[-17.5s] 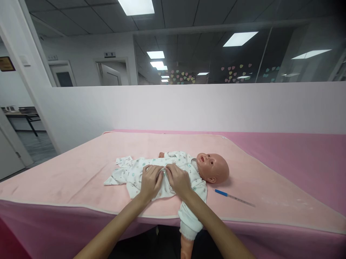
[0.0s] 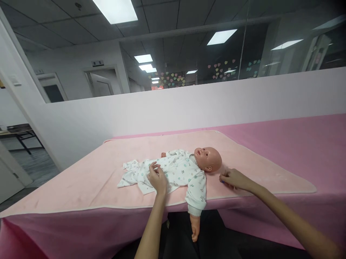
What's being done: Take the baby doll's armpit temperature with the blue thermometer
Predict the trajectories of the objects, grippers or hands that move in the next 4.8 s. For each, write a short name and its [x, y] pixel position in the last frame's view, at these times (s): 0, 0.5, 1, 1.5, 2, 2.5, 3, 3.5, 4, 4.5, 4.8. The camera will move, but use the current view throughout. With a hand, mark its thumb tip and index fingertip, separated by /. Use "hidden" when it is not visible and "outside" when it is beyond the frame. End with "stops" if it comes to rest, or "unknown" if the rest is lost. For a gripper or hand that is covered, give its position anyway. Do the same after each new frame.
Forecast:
blue-capped thermometer: [223, 177] [200, 179] [230, 115] [201, 146] [210, 132] [181, 171] [222, 183] [219, 171] [222, 177] stops
left hand: [158, 169]/[156, 163] [159, 169]/[159, 164] [159, 169]/[159, 164] [160, 170]/[160, 164] [161, 169]/[162, 165] [161, 170]/[163, 166] [168, 169]/[173, 164] [189, 162]/[190, 160] [187, 161]/[187, 160] stops
right hand: [220, 177]/[224, 185] [195, 160]/[199, 166] [211, 118]/[209, 137] [201, 133]/[203, 143] [196, 133]/[194, 152] [179, 155]/[183, 167] [215, 177]/[215, 180] [215, 170]/[211, 167] [188, 160]/[185, 157] [191, 161]/[189, 153] [191, 159]/[189, 158]

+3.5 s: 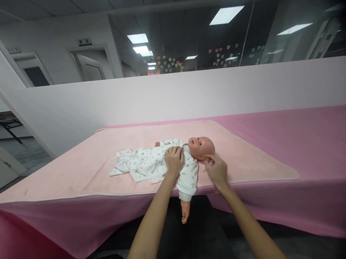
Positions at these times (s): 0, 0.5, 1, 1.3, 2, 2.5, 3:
left hand: [182, 152]/[183, 150] [180, 152]/[180, 150] [179, 151]/[179, 152] [179, 153]/[179, 153] [170, 157]/[172, 157] stops
right hand: [207, 160]/[203, 157] [181, 150]/[178, 147] [184, 151]/[183, 144] [184, 150]/[182, 148] [179, 156]/[174, 152] [175, 157]/[172, 155] [174, 156]/[172, 154]

